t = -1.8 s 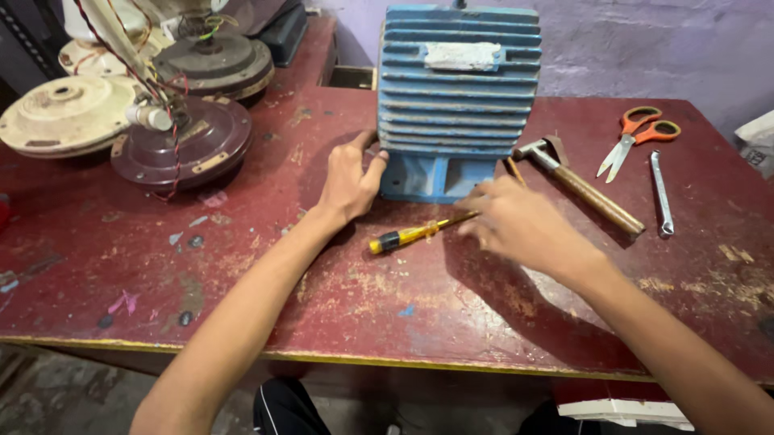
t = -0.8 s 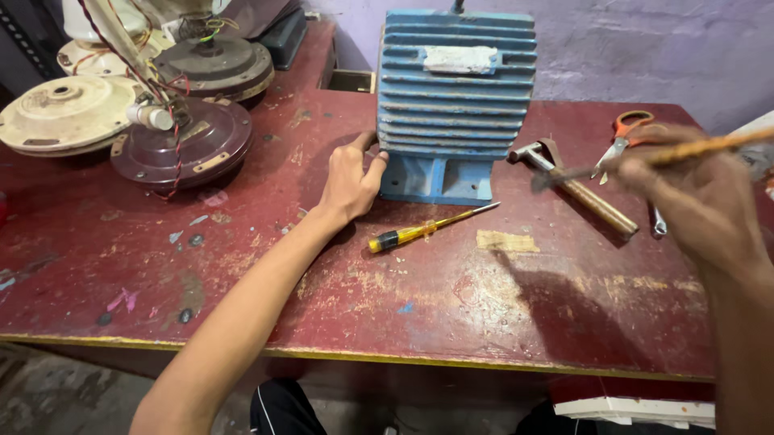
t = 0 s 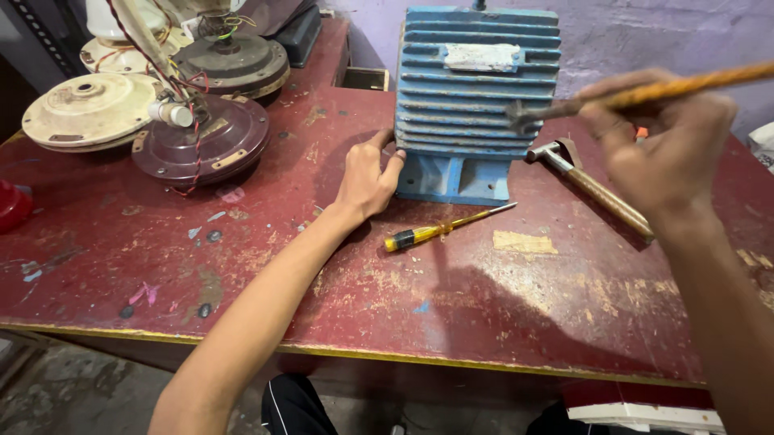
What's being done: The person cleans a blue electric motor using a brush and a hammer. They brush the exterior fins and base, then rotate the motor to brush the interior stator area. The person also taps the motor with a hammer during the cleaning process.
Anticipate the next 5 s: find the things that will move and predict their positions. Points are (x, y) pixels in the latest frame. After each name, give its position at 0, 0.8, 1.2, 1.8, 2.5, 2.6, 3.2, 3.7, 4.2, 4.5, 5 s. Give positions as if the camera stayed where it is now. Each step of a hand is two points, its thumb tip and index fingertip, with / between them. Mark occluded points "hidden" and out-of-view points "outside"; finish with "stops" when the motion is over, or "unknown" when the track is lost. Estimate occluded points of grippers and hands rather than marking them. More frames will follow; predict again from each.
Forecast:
long orange-handled brush: (653, 93) (495, 92) (519, 39) (570, 41) (607, 28) (697, 21) (626, 10) (654, 14) (552, 200) stops
left hand: (398, 152)/(399, 130) (401, 153)/(400, 131) (399, 151)/(399, 128) (400, 153)/(401, 130) (400, 154)/(401, 133) (402, 153)/(401, 133) (403, 154)/(404, 129) (401, 156)/(401, 128) (403, 155)/(401, 123) stops
right hand: (588, 91)/(589, 83) (483, 103)/(476, 102) (464, 74)/(452, 66) (536, 64)/(533, 53) (569, 41)/(573, 34) (672, 35)/(674, 26) (598, 34)/(606, 25) (635, 19)/(648, 16) (557, 157)/(574, 151) (550, 14)/(523, 71) (542, 14)/(535, 65)

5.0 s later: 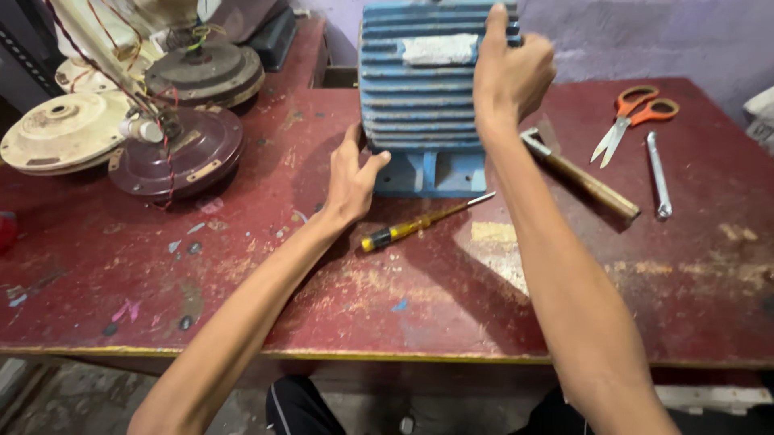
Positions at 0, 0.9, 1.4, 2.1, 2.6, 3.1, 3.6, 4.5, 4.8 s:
blue finned electric motor housing: (433, 97) (426, 93) (434, 83) (420, 96) (436, 79) (436, 97) (432, 117) (425, 96) (431, 87)
left hand: (384, 154)/(372, 120) (377, 137)/(373, 110) (440, 177)/(414, 118) (313, 137)/(316, 123) (312, 134)/(316, 134) (310, 135)/(312, 135) (347, 73)/(338, 53) (370, 118)/(356, 99) (378, 122)/(357, 94)
right hand: (497, 7)/(497, 57) outside/(487, 47) (472, 40)/(502, 49) (356, 90)/(359, 59) (358, 102)/(349, 72) (351, 139)/(366, 108) (469, 80)/(485, 54) (504, 33)/(496, 27) (521, 38)/(509, 37)

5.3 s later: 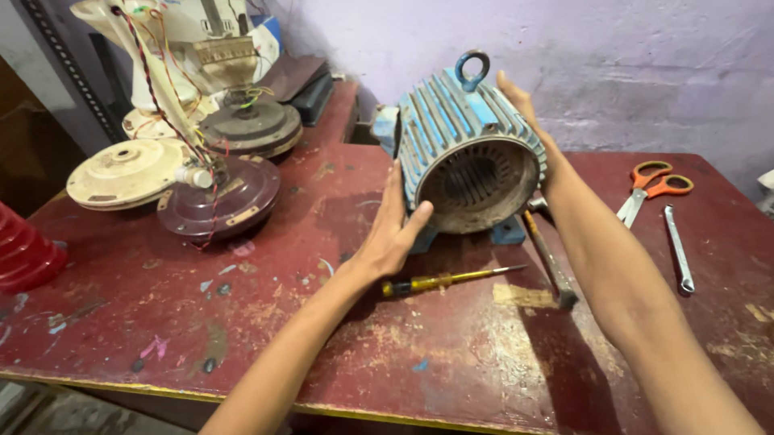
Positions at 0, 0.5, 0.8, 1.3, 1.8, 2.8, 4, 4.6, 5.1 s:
long orange-handled brush: (547, 257) (547, 257) (547, 257) (547, 257) (547, 257) (547, 257) (573, 220) (587, 227) (528, 259)
left hand: (427, 204)/(391, 160) (415, 198)/(392, 156) (415, 200)/(391, 165) (386, 184)/(399, 168) (386, 191)/(385, 172) (388, 196)/(400, 186) (385, 193)/(397, 180) stops
right hand: (502, 72)/(471, 93) (521, 104)/(500, 116) (520, 102)/(516, 115) (532, 124)/(514, 130) (583, 201)/(580, 199) (605, 201)/(614, 202) (477, 215)/(481, 212) (470, 227)/(474, 218) (448, 210)/(454, 208)

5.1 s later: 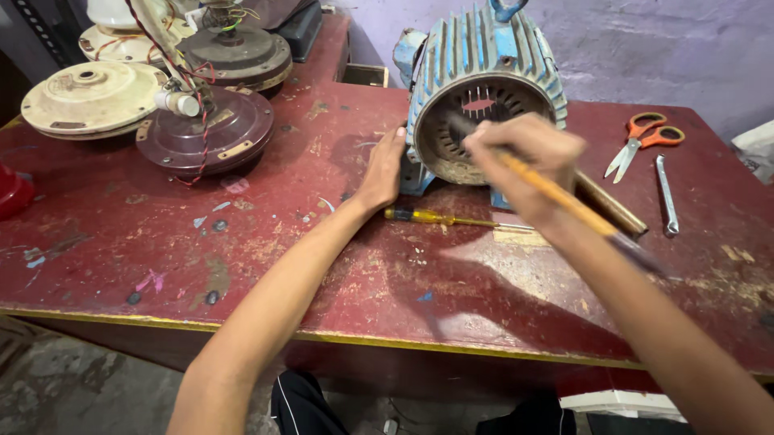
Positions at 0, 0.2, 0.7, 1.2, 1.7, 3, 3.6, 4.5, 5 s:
long orange-handled brush: (556, 193) (581, 191) (550, 211) (611, 193) (584, 198) (592, 142) (599, 157) (566, 187) (500, 221)
right hand: (471, 145)/(478, 144) (479, 142)/(486, 137) (511, 135)/(524, 134) (521, 122)/(524, 129) (481, 141)/(487, 143) (485, 144)/(492, 151) (475, 140)/(477, 140) (468, 151)/(472, 143) (473, 168)/(470, 151)

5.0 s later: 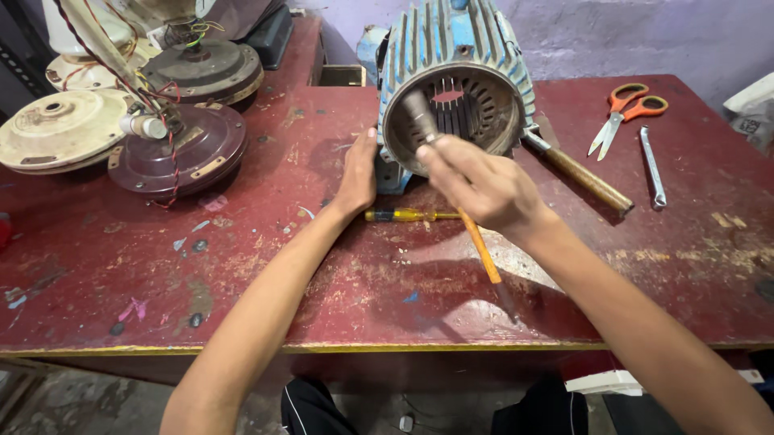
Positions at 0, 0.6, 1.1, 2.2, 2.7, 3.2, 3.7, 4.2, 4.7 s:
long orange-handled brush: (467, 217) (502, 252) (451, 243) (537, 201) (575, 148) (548, 152) (530, 127) (565, 118) (553, 147)
left hand: (368, 136)/(386, 130) (374, 143)/(380, 125) (377, 151)/(379, 126) (367, 138)/(378, 126) (371, 141)/(382, 128) (369, 141)/(382, 130) (368, 140)/(381, 131) (365, 138)/(377, 124) (371, 143)/(383, 127)
right hand: (438, 164)/(432, 148) (472, 177)/(469, 162) (445, 192)/(453, 183) (470, 170)/(471, 158) (476, 160)/(482, 150) (452, 164)/(452, 156) (436, 161)/(436, 150) (457, 152)/(454, 147) (442, 148)/(443, 145)

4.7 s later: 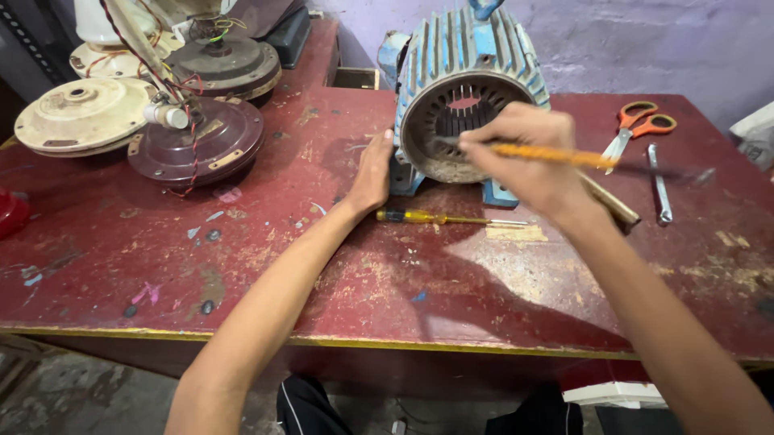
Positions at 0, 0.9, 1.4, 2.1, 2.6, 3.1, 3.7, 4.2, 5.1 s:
long orange-handled brush: (568, 157) (561, 169) (540, 192) (506, 230) (565, 163) (558, 191) (554, 129) (512, 141) (544, 101)
right hand: (461, 152)/(462, 149) (458, 136)/(458, 127) (450, 153)/(452, 143) (453, 178)/(452, 168) (464, 143)/(465, 140) (466, 151)/(466, 154) (451, 163)/(457, 151) (463, 167)/(459, 158) (493, 135)/(507, 135)

